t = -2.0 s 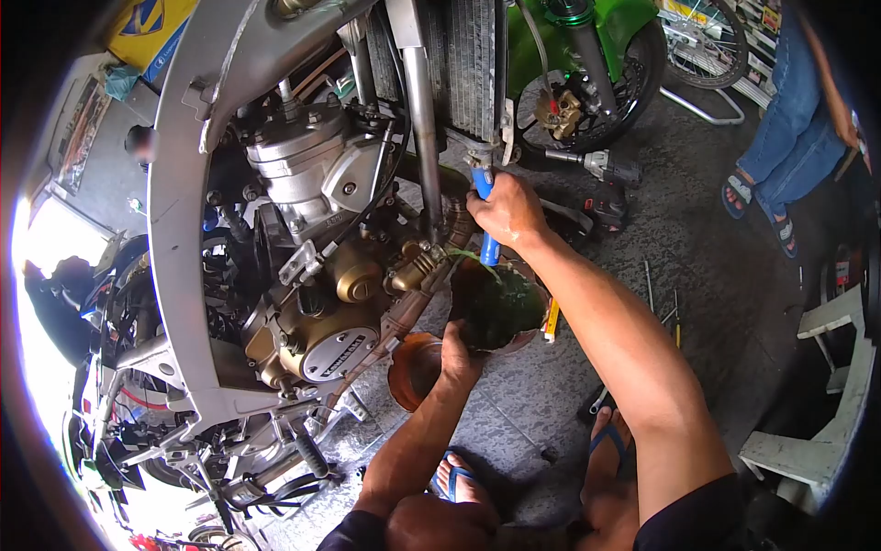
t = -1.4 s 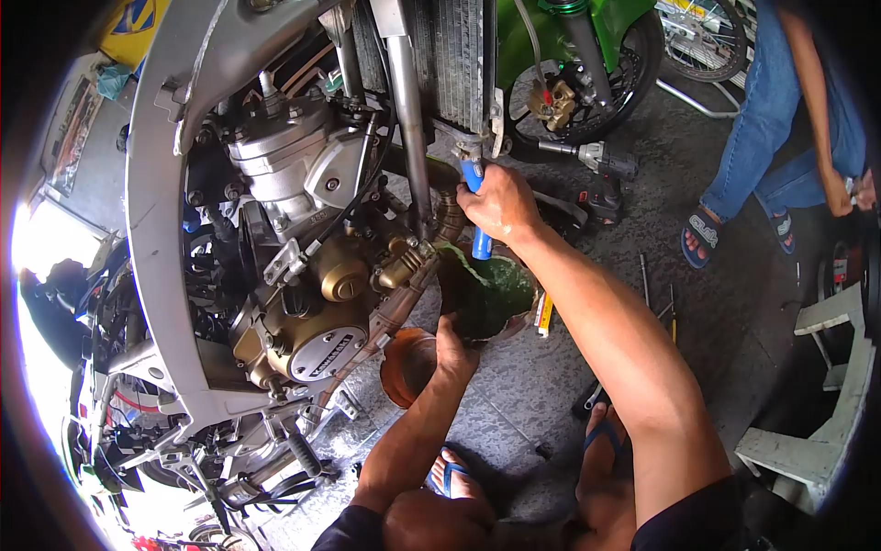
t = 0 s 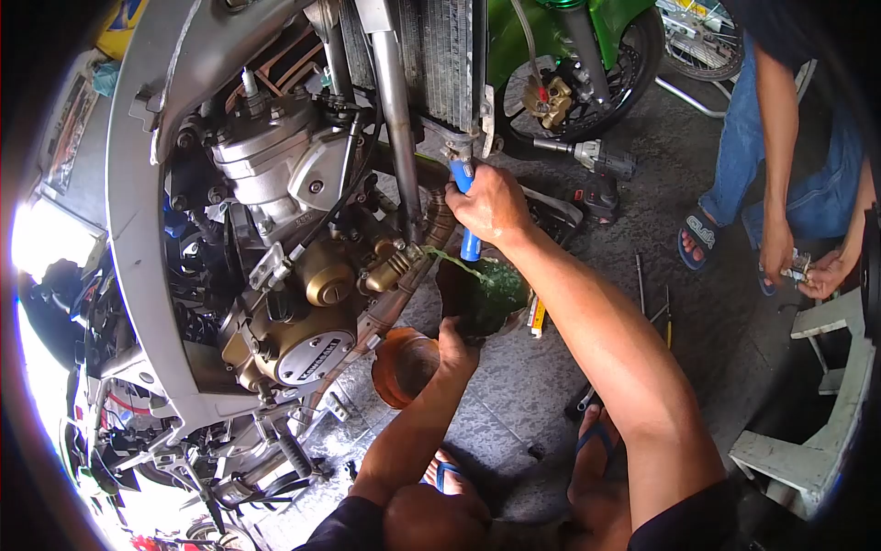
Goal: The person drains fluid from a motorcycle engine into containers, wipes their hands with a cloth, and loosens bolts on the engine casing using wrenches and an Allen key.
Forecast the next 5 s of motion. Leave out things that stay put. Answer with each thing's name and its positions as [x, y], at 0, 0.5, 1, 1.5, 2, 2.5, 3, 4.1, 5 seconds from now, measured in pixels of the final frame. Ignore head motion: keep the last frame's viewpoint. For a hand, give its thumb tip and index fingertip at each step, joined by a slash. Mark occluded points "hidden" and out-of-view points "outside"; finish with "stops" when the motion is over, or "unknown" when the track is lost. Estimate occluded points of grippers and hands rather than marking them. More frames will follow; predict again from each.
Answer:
left hand: [454, 314]/[469, 303] [461, 316]/[471, 308] [459, 313]/[467, 310] [465, 317]/[462, 321] [466, 326]/[470, 328] [470, 329]/[478, 332] stops

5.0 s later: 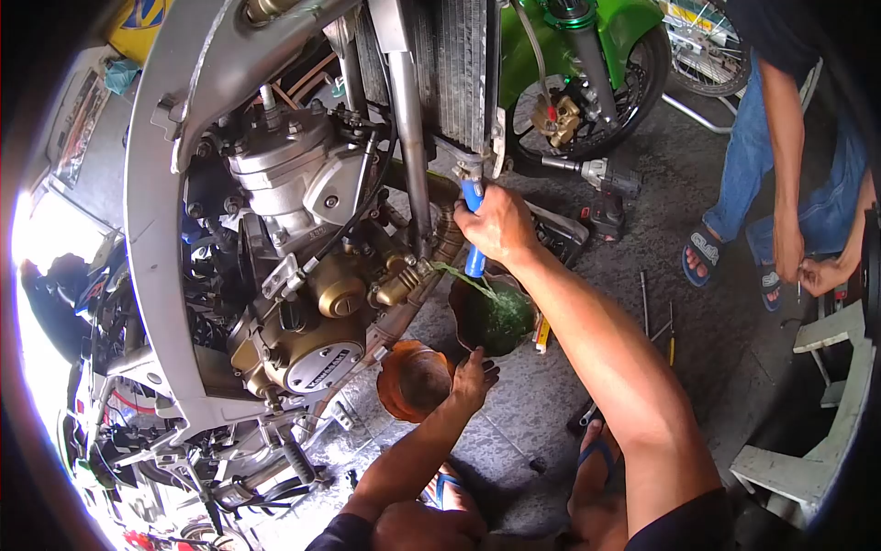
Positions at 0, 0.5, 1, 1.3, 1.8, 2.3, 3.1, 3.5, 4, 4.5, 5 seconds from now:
dark brown scalloped bowl: [493, 314] [494, 315] [495, 315] [495, 315] [494, 314] [492, 309] [494, 306] [509, 303] [509, 303] [471, 309] [492, 308]
left hand: [479, 347]/[484, 352] [476, 348]/[481, 351] [476, 348]/[482, 351] [475, 346]/[481, 351] [477, 348]/[484, 350] [486, 343]/[492, 342] [478, 346]/[481, 350] [466, 344]/[462, 341] [526, 319]/[498, 291] [525, 346]/[505, 326] [475, 342]/[483, 346]
right hand: [461, 206]/[477, 213] [461, 206]/[477, 213] [463, 208]/[479, 214] [461, 204]/[476, 209] [460, 206]/[476, 211] [464, 204]/[475, 202] [459, 208]/[478, 211] [459, 204]/[477, 202] [455, 204]/[480, 208] [468, 251]/[477, 232] [467, 242]/[472, 229]

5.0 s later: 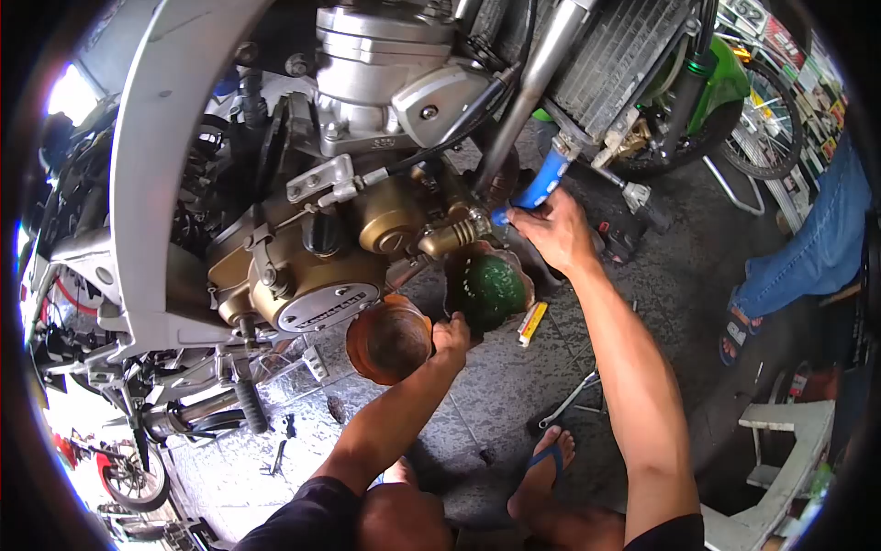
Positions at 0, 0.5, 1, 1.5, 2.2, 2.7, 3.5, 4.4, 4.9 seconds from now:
blue radiator hose: [538, 190] [537, 182] [535, 170] stops
dark brown scalloped bowl: [487, 287] [468, 292] [465, 298] [469, 302] [469, 293] stops
left hand: [457, 315]/[463, 321] [446, 319]/[452, 324] [445, 326]/[456, 343] [455, 338]/[459, 349] [457, 323]/[464, 335] [405, 414]/[404, 411] [515, 502]/[496, 502] [523, 483]/[515, 479] [529, 499]/[527, 485]
right hand: [516, 215]/[524, 204] [505, 199]/[523, 194] [503, 166]/[509, 152] [520, 183]/[508, 170] [540, 327]/[537, 319] [583, 427]/[582, 427] outside unknown

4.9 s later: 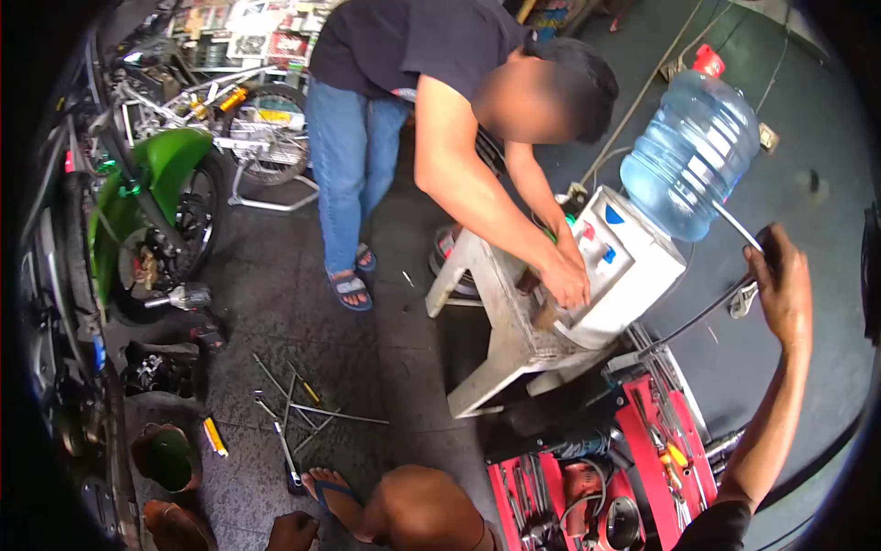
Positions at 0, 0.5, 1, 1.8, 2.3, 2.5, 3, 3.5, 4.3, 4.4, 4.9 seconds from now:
long T-handle socket wrench: [713, 306] [236, 504] [188, 534] [182, 529] [177, 535] [186, 523] [178, 538] [187, 519] [177, 538] stops
left hand: [322, 524]/[316, 519] [206, 526]/[242, 511] [136, 511]/[149, 506] [260, 543]/[256, 536] [260, 546]/[258, 548] [252, 541]/[254, 547] [260, 540]/[251, 538] [253, 536]/[254, 542] [266, 538]/[255, 536] [268, 538]/[259, 537] [257, 533]/[259, 536]
right hand: [754, 247]/[768, 250] [283, 498]/[289, 479] [250, 545]/[234, 535] [226, 548]/[215, 532] [215, 521]/[213, 545] [249, 401]/[222, 435] [204, 546]/outside [209, 415]/[202, 460] outside outside outside

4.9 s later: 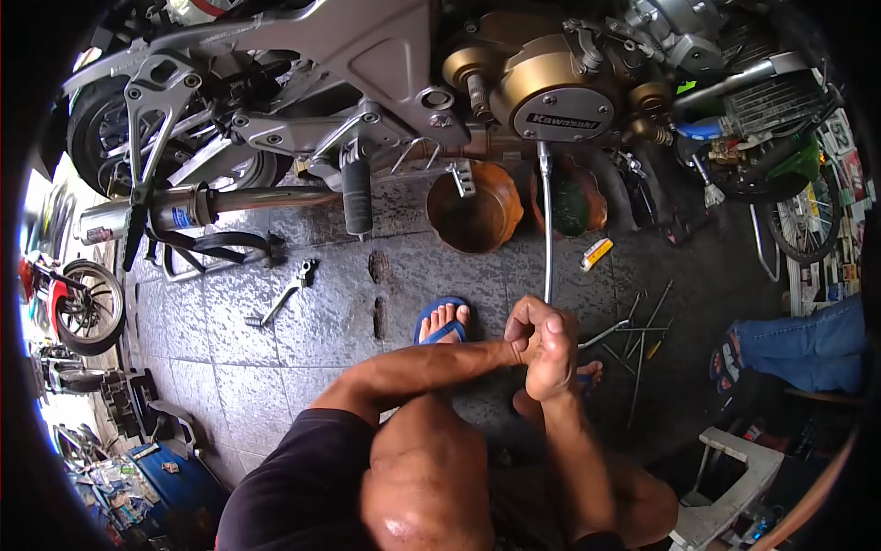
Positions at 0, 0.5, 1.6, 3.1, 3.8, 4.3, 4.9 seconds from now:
orange scalloped bowl: [474, 207] [474, 207] [477, 207] [527, 207] [532, 206] [525, 208] [522, 206]
long T-handle socket wrench: [548, 241] [547, 257] [553, 246] [547, 241] [551, 238] [533, 239] [524, 238]
left hand: [570, 345]/[560, 344] [575, 333]/[562, 345] [447, 219]/[413, 228] [492, 202]/[454, 216] [494, 214]/[461, 217] [488, 210]/[458, 220] [490, 213]/[453, 221]
right hand: [548, 308]/[522, 343] [663, 324]/[616, 332] [540, 320]/[542, 318] [565, 306]/[573, 301] [564, 294]/[571, 290] [561, 278]/[556, 274] [555, 272]/[550, 273]

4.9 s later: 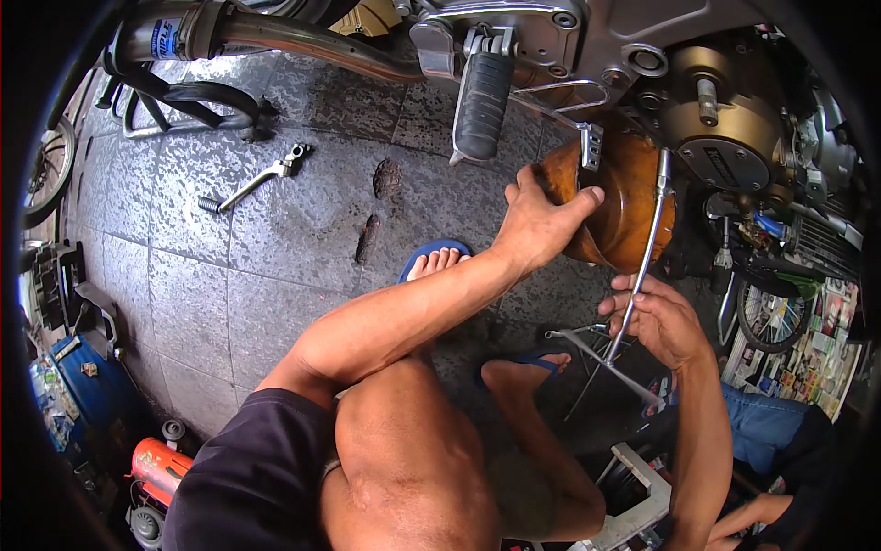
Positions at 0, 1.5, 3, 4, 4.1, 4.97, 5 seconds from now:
long T-handle socket wrench: [647, 258] [650, 286] [586, 367] stops
right hand: [638, 294]/[626, 289] [628, 315]/[633, 330] [675, 154]/[659, 155] [671, 163]/[657, 161] stops

